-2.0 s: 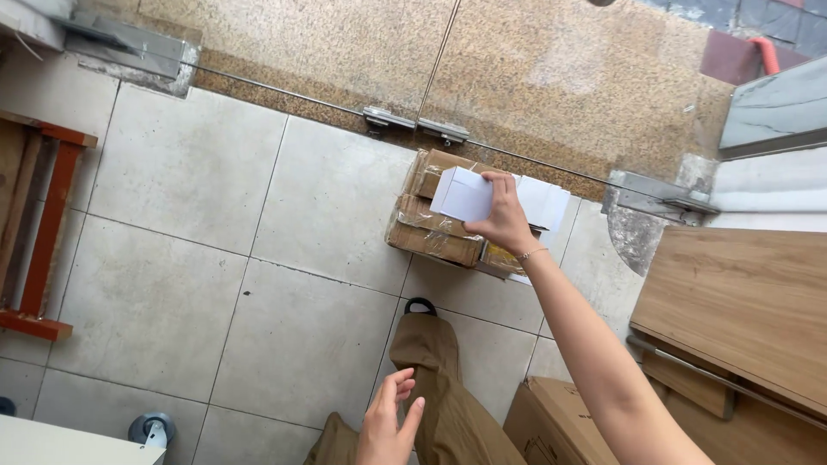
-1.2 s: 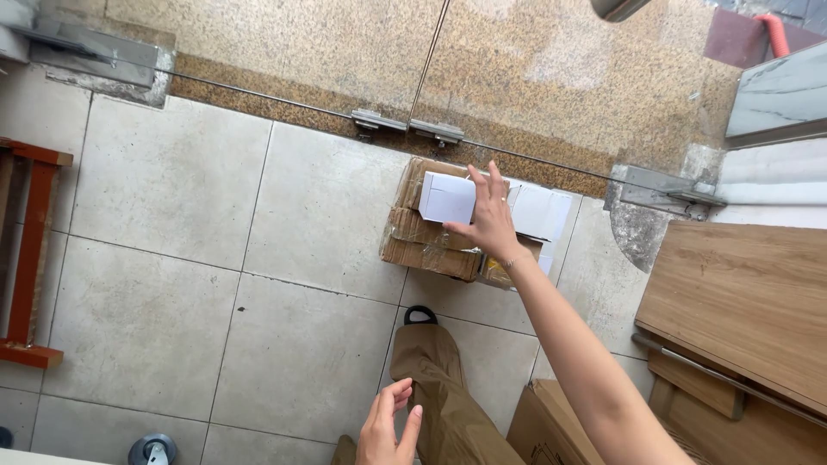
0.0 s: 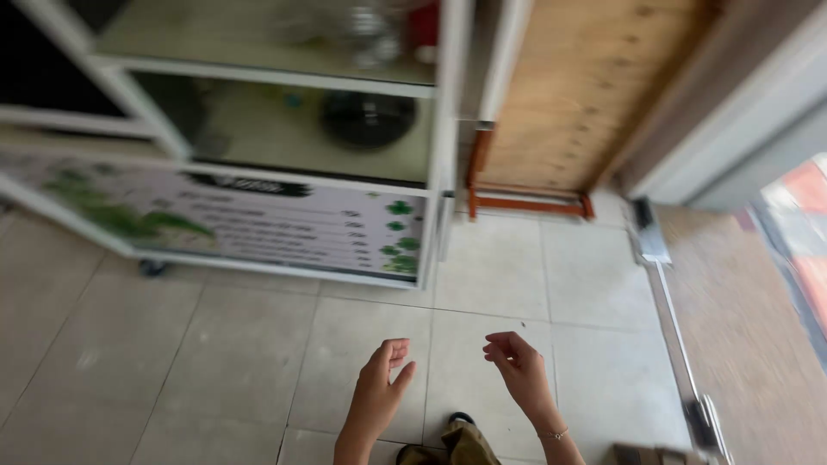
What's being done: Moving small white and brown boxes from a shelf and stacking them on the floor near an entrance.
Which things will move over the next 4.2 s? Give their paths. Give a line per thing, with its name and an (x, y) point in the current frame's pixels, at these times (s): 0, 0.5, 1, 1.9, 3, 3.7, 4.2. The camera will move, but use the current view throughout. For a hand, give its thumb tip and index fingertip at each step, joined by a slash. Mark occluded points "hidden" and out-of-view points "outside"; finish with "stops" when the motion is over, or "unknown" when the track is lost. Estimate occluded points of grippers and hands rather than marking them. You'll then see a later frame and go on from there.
left hand: (415, 364)/(408, 344) (155, 403)/(153, 391) outside outside outside outside outside
right hand: (493, 347)/(489, 340) (234, 309)/(230, 306) outside outside outside outside outside

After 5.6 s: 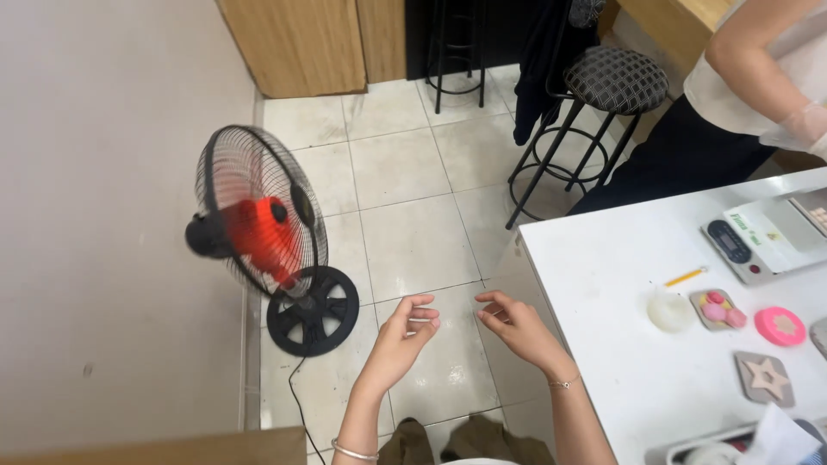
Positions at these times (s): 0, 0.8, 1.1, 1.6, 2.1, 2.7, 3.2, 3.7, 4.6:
left hand: (436, 323)/(431, 301) (431, 65)/(426, 59) (440, 18)/(432, 13) outside outside outside outside outside outside
right hand: (479, 311)/(476, 299) (482, 58)/(482, 57) (487, 20)/(488, 20) outside outside outside outside outside outside

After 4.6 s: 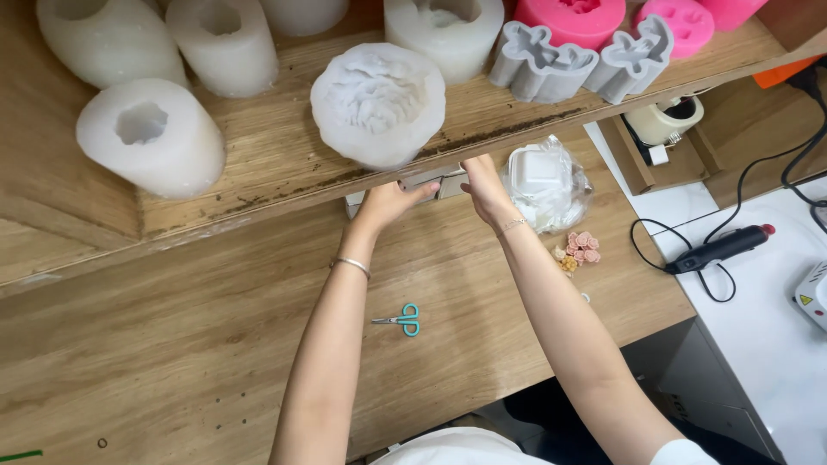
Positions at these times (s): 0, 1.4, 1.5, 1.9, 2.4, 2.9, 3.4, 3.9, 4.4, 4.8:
white cube-shaped cardboard box: (432, 178) outside outside outside outside outside outside outside outside outside
left hand: (437, 186)/(424, 158) outside outside outside outside unknown
right hand: (462, 150)/(459, 146) outside outside outside outside unknown

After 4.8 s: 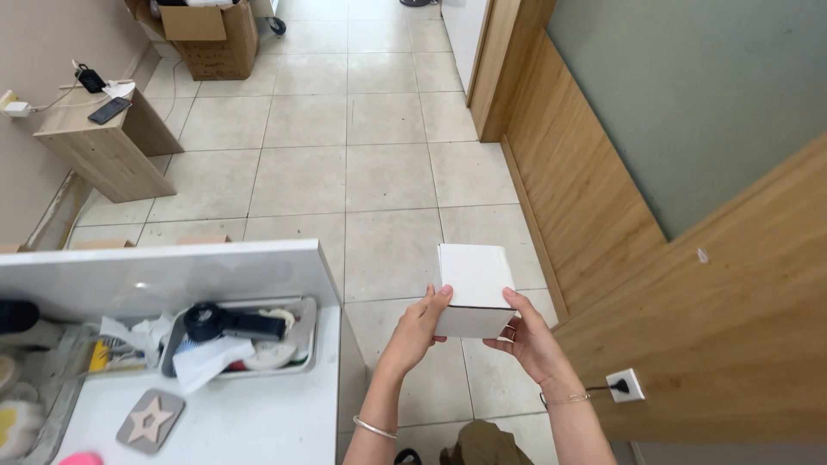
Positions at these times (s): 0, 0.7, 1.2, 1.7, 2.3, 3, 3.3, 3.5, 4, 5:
white cube-shaped cardboard box: (473, 288) (434, 93) (404, 9) outside outside outside outside outside outside outside
left hand: (446, 286)/(447, 301) (416, 83)/(423, 114) outside/(394, 23) outside outside outside outside outside outside outside
right hand: (511, 294)/(496, 299) (459, 81)/(449, 104) outside/(416, 23) outside outside outside outside outside outside outside

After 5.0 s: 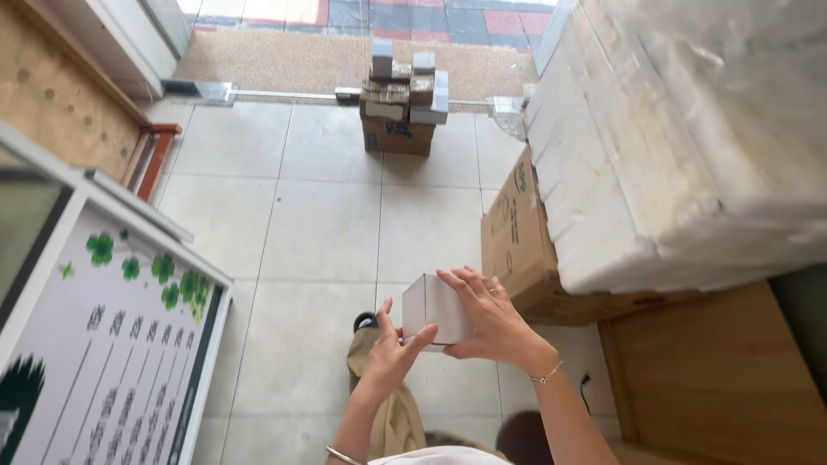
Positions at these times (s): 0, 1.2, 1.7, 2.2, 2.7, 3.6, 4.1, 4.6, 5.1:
white cube-shaped cardboard box: (437, 310) (420, 34) (413, 39) (401, 55) (402, 66) (403, 67) (403, 67) (403, 67) hidden
left hand: (432, 329)/(383, 299) (384, 54)/(372, 41) (379, 63)/(379, 37) (377, 71)/(383, 50) (378, 74)/(383, 49) (379, 62)/(380, 35) (355, 37)/(351, 40) (343, 41)/(336, 47) (367, 171)/(358, 183)
right hand: (446, 357)/(440, 274) (424, 45)/(430, 11) (417, 48)/(419, 19) (406, 63)/(403, 38) (402, 74)/(400, 50) (396, 62)/(401, 33) (395, 56)/(396, 49) (376, 40)/(368, 37) (354, 136)/(337, 141)

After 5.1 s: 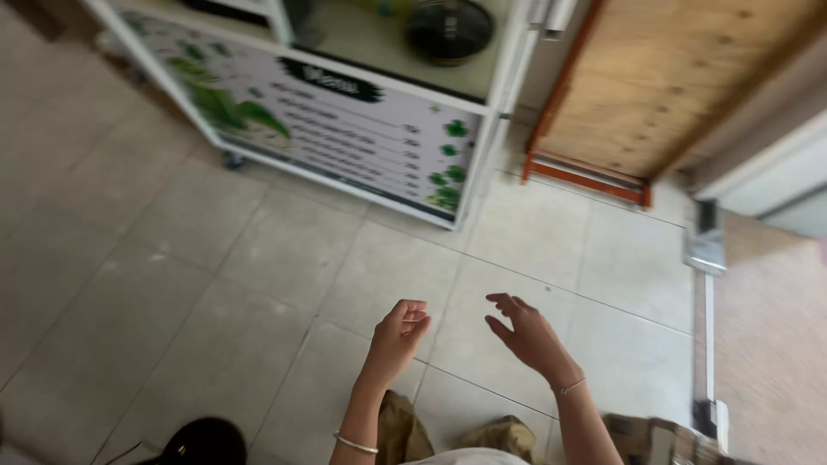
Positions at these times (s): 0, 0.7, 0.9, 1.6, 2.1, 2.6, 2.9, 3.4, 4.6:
left hand: (426, 317)/(423, 307) (102, 304)/(96, 300) (48, 265)/(33, 268) outside outside outside outside outside outside
right hand: (484, 320)/(484, 299) (149, 260)/(143, 248) (74, 211)/(66, 201) outside outside outside outside outside outside

